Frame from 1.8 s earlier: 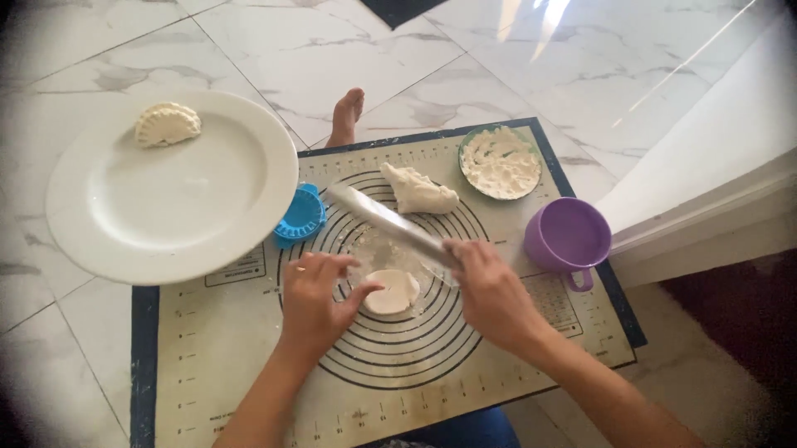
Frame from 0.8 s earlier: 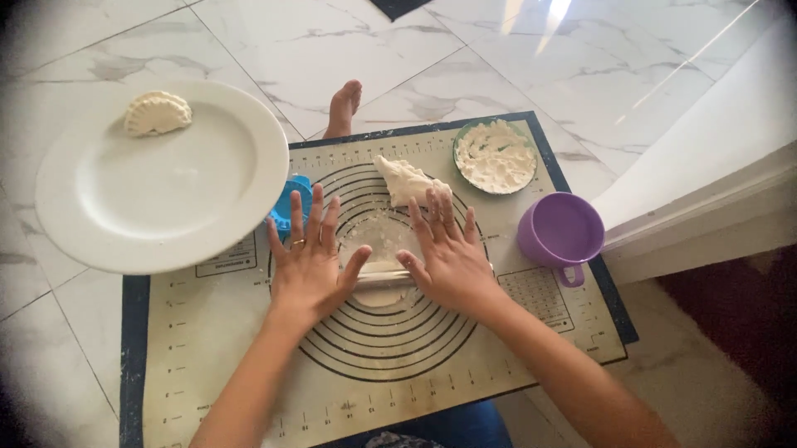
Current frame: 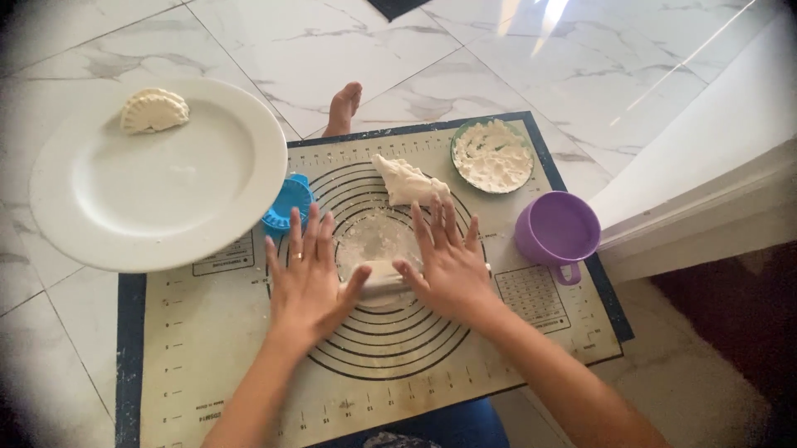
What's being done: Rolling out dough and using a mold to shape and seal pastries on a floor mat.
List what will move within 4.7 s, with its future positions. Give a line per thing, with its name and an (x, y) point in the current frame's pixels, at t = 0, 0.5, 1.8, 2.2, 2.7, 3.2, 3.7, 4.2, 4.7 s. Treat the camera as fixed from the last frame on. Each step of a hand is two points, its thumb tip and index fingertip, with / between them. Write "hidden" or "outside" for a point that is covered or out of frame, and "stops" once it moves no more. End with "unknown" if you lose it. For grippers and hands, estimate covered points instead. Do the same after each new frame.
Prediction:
left hand: (374, 267)/(332, 216) (376, 255)/(342, 190) (381, 283)/(327, 215) (373, 261)/(330, 198) (384, 282)/(326, 216) (379, 261)/(329, 205) (384, 290)/(333, 234) (379, 247)/(335, 197) (389, 286)/(331, 220)
right hand: (396, 257)/(417, 202) (394, 228)/(416, 175) (396, 255)/(424, 201) (391, 239)/(417, 183) (394, 249)/(423, 194) (388, 240)/(412, 185) (396, 274)/(420, 217) (389, 240)/(414, 183) (397, 263)/(426, 208)

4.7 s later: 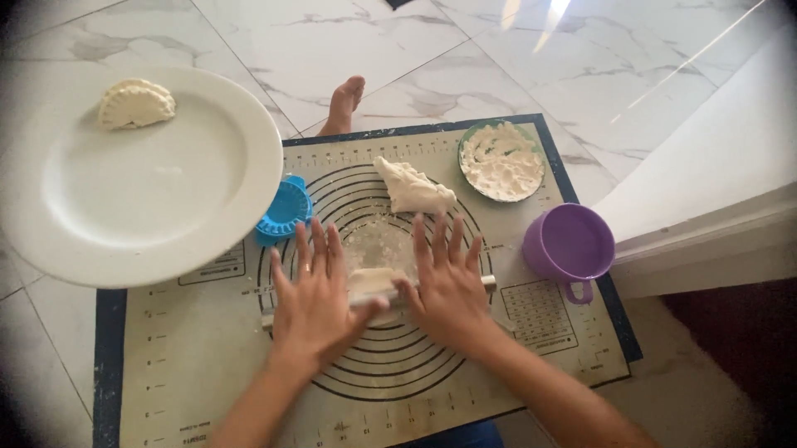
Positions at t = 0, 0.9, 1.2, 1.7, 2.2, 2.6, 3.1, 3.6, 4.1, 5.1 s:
metal rolling pin: (379, 301) (377, 281) (377, 278) (377, 278) (387, 310) (379, 271) (386, 313) (377, 267) (385, 322) (386, 311)
left hand: (389, 297)/(329, 226) (378, 249)/(332, 196) (379, 247)/(331, 191) (382, 244)/(335, 191) (400, 302)/(335, 243) (386, 234)/(332, 171) (404, 321)/(335, 254) (391, 225)/(339, 167) (406, 335)/(349, 264) (408, 318)/(350, 250)
right hand: (398, 274)/(429, 218) (394, 240)/(417, 189) (390, 235)/(417, 183) (386, 242)/(414, 187) (406, 301)/(434, 242) (390, 231)/(412, 175) (410, 306)/(433, 250) (386, 215)/(405, 165) (401, 316)/(413, 260) (406, 302)/(425, 251)

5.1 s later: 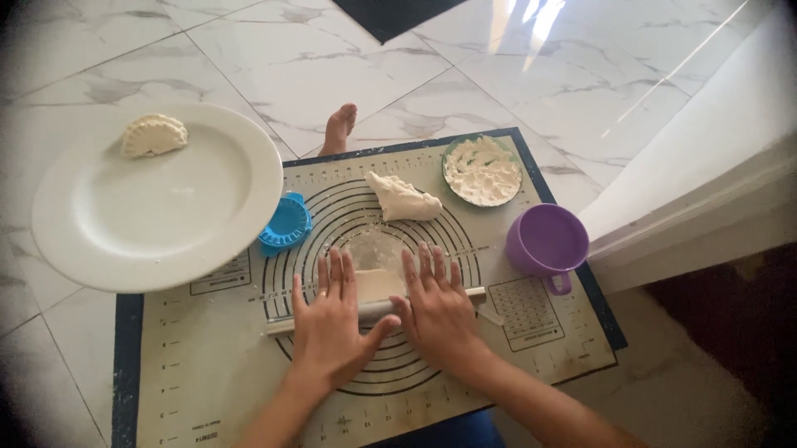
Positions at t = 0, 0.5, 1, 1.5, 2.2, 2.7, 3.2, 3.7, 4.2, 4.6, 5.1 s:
metal rolling pin: (377, 310) (370, 283) (372, 300) (360, 294) (394, 287) (453, 219) (456, 217) (458, 219) (465, 224) stops
clear plastic knife: (488, 314) (488, 314) (488, 314) (488, 314) (488, 314) (488, 314) (488, 314) (488, 314) (488, 314) (437, 280) (430, 278)
left hand: (399, 316)/(342, 254) (390, 273)/(339, 219) (397, 306)/(342, 245) (395, 289)/(334, 227) (329, 272)/(325, 256) (360, 286)/(358, 264) (353, 290)/(363, 268) (347, 295)/(362, 275) (346, 288)/(362, 271) (383, 297)/(363, 234) (383, 279)/(359, 238)
right hand: (396, 300)/(412, 252) (384, 253)/(399, 204) (396, 281)/(405, 236) (383, 283)/(397, 232) (424, 301)/(441, 271) (457, 242)/(480, 242) (455, 238)/(477, 242) (454, 236)/(479, 233) (447, 286)/(459, 267) (456, 292)/(462, 285) (449, 282)/(451, 286)

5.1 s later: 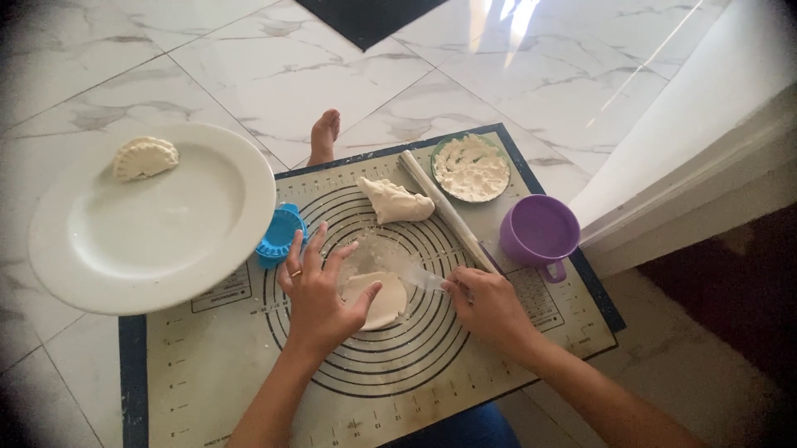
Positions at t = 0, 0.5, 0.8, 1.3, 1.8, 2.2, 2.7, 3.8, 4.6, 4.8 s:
small round dough piece: (377, 299) (379, 298) (378, 298) (344, 258) (334, 259) (361, 234) (373, 221) (366, 251) (361, 273) (361, 271)
blue pastry mold: (280, 234) (280, 234) (280, 234) (280, 234) (280, 234) (291, 233) (327, 255) (334, 267) hidden hidden
clear plastic knife: (427, 280) (413, 299) (407, 305) (396, 271) hidden hidden hidden hidden hidden hidden
left hand: (381, 284)/(356, 244) (385, 301)/(379, 268) (380, 291)/(371, 281) (338, 258)/(330, 253) (327, 249)/(317, 248) (311, 248)/(280, 224) (332, 279)/(331, 275) (308, 248)/(330, 246) (324, 257)/(351, 252) (323, 259)/(352, 251)
right hand: (446, 283)/(449, 286) (423, 295)/(425, 302) (414, 303)/(415, 311) (418, 277)/(428, 281) (355, 272)/(336, 246) (407, 216)/(372, 215) (415, 203)/(384, 199) (386, 236)/(368, 219) (372, 261)/(361, 233) (371, 259)/(364, 231)

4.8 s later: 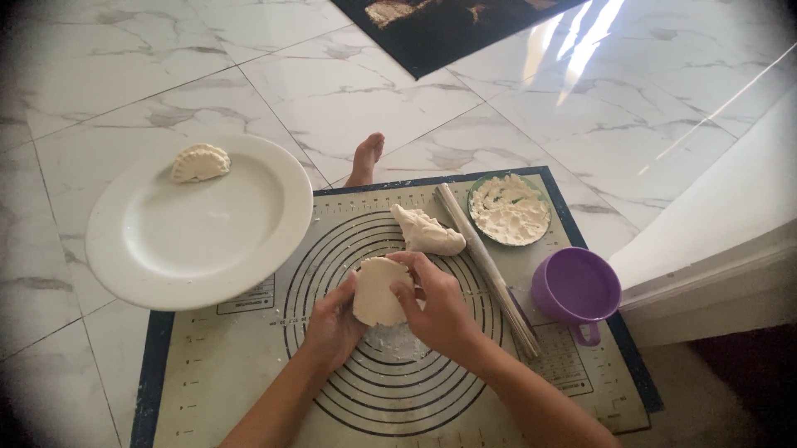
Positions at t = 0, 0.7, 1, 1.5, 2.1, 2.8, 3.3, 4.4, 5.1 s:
small round dough piece: (382, 291) (374, 284) (380, 286) (388, 272) (407, 291) (418, 299) hidden (348, 273) (348, 276)
blue pastry mold: hidden (373, 279) (378, 280) (375, 287) (398, 298) (410, 310) (366, 278) (344, 271) (355, 276)
left hand: (346, 276)/(375, 271) (363, 286)/(368, 271) (360, 289)/(371, 269) (376, 306)/(384, 273) (406, 317)/(391, 296) (420, 332)/(403, 317) (372, 289)/(365, 264) (329, 274)/(343, 252) (352, 277)/(363, 249)
right hand: (395, 285)/(391, 256) (382, 289)/(389, 268) (378, 294)/(390, 270) (377, 278)/(389, 262) (427, 266)/(399, 275) (440, 259)/(423, 290) (385, 271)/(386, 262) (366, 296)/(379, 263) (383, 278)/(376, 270)

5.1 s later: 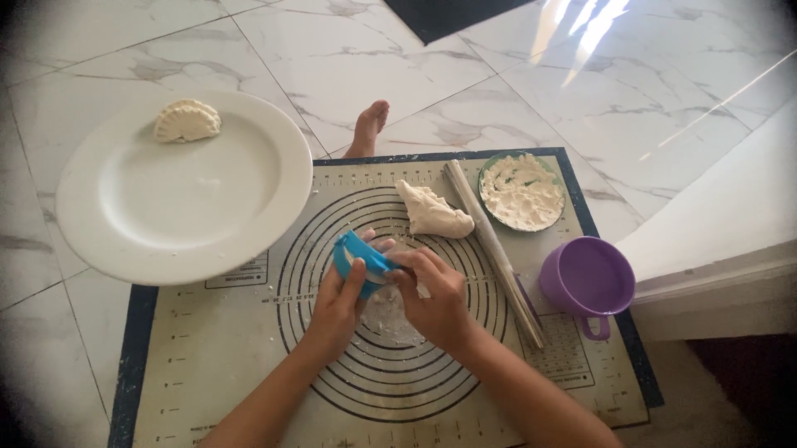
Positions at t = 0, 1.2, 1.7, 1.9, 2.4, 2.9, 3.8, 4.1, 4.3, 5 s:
small round dough piece: (354, 261) (366, 264) (368, 266) (369, 266) (378, 257) (387, 247) (407, 248) (412, 238) (406, 237) (361, 239)
blue pastry mold: (361, 263) (377, 243) (382, 247) (381, 248) (378, 237) (375, 245) (376, 249) (366, 252) (360, 254) (363, 258)
thin dough scrap: hidden (415, 286) (415, 290) (414, 293) (409, 283) (404, 273) stops
left hand: (358, 263)/(369, 232) (379, 269)/(374, 256) (382, 273)/(374, 265) (385, 271)/(378, 265) (353, 261)/(372, 243) (354, 261)/(365, 237) (373, 266)/(364, 247) (345, 248)/(335, 229) (353, 250)/(341, 227) (357, 253)/(352, 243)
right hand: (392, 266)/(385, 257) (387, 265)/(383, 261) (390, 265)/(380, 259) (392, 268)/(375, 260) (373, 278)/(380, 245) (393, 258)/(393, 231) (402, 244)/(405, 225) (416, 237)/(424, 197) (417, 242)/(416, 200) (436, 241)/(410, 206)

